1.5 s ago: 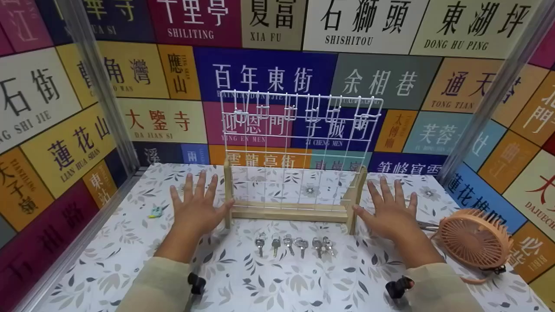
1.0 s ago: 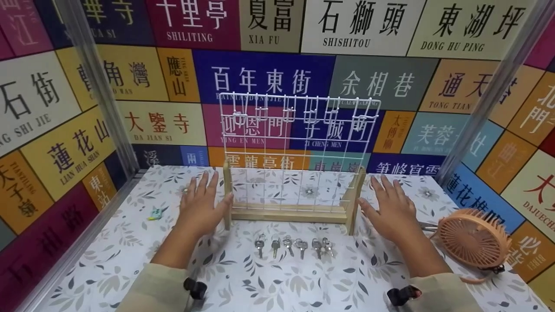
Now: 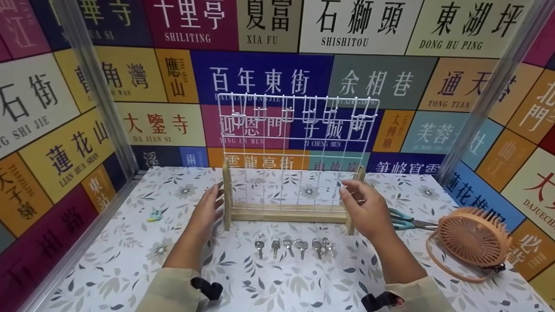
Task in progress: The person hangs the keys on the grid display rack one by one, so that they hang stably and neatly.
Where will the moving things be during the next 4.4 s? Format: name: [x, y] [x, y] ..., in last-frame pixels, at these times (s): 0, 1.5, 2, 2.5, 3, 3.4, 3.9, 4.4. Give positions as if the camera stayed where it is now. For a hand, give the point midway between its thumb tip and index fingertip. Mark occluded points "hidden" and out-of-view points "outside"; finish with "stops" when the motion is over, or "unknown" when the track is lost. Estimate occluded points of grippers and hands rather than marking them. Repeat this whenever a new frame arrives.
silver key on a ring: [329, 247] [328, 249] [327, 249] [314, 217] [274, 172] [252, 142] [235, 122] [234, 124]
left hand: [225, 180] [232, 192] stops
right hand: [346, 182] [328, 236] [331, 237] [318, 202] [281, 158] [257, 128] [242, 109] [243, 114]

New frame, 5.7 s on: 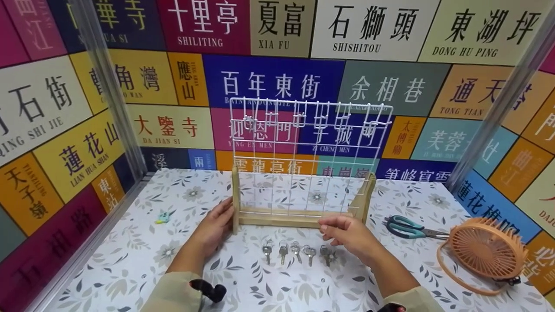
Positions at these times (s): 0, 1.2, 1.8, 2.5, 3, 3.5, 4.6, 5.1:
silver key on a ring: [325, 254] [325, 254] [325, 256] [326, 253] [318, 227] [303, 193] [273, 127] [270, 126]
right hand: [325, 222] [326, 246] [328, 249] [329, 239] [324, 214] [311, 181] [281, 112] [279, 112]

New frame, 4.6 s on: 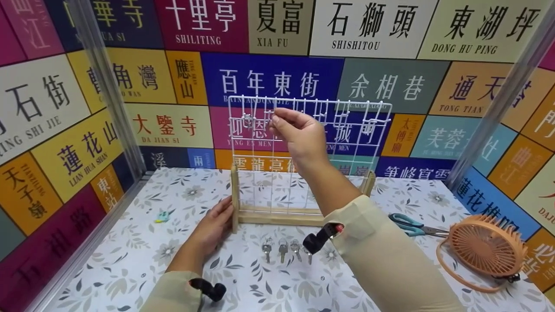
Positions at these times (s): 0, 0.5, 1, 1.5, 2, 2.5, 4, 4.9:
silver key on a ring: [310, 257] [310, 257] [310, 257] [310, 257] [310, 257] [310, 257] [313, 254] [311, 186]
right hand: [280, 110] [277, 110] [288, 137] [316, 186] [318, 208] [316, 226] [314, 240] [321, 169]

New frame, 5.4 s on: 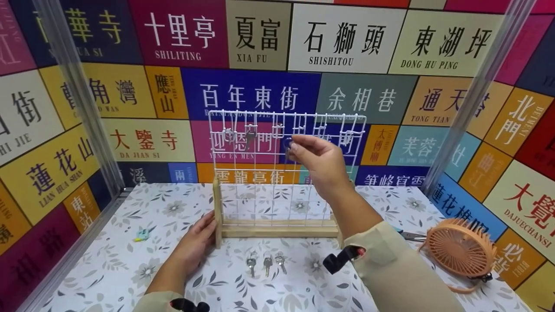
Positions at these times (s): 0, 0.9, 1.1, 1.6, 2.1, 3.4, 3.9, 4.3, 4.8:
silver key on a ring: [290, 151] [278, 139] stops
silver key on a ring: [281, 263] [281, 263] [281, 263] [281, 263] [281, 263] [281, 263] [280, 263] [280, 262] [285, 234]
right hand: [297, 139] [288, 125] [287, 128] [294, 161] [296, 200] [284, 244] [285, 251] [285, 250] [293, 219]

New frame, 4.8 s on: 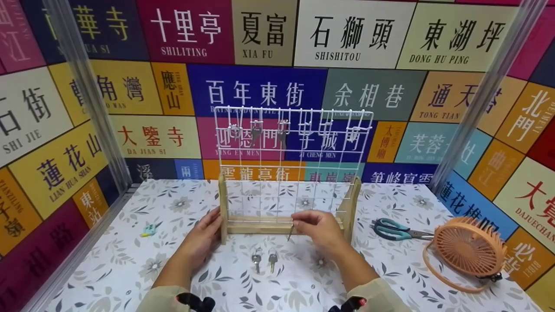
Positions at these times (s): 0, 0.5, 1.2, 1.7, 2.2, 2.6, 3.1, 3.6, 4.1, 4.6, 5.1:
silver key on a ring: [290, 231] [302, 198] [309, 138] [306, 135] stops
silver key on a ring: [272, 262] [272, 262] [272, 262] [272, 262] [272, 262] [272, 262] [272, 262] [272, 262] [273, 262] [274, 258] [294, 213]
right hand: [299, 216] [308, 181] [318, 124] [318, 119] [312, 140] [293, 182] [279, 209] [277, 227] [277, 241] [278, 240] [301, 199]

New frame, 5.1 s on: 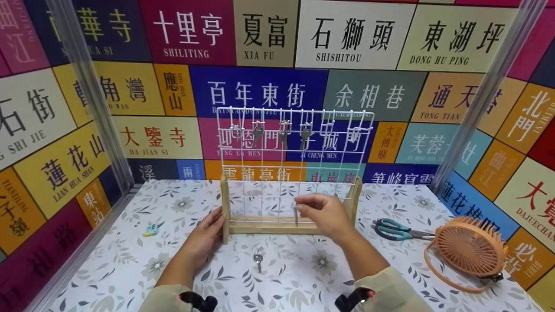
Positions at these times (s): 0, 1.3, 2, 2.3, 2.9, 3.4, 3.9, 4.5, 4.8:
silver key on a ring: [296, 213] [329, 135] [326, 139] stops
right hand: [302, 199] [341, 120] [334, 130] [327, 145] [288, 196] [262, 216] [262, 235] [262, 248] [263, 244]

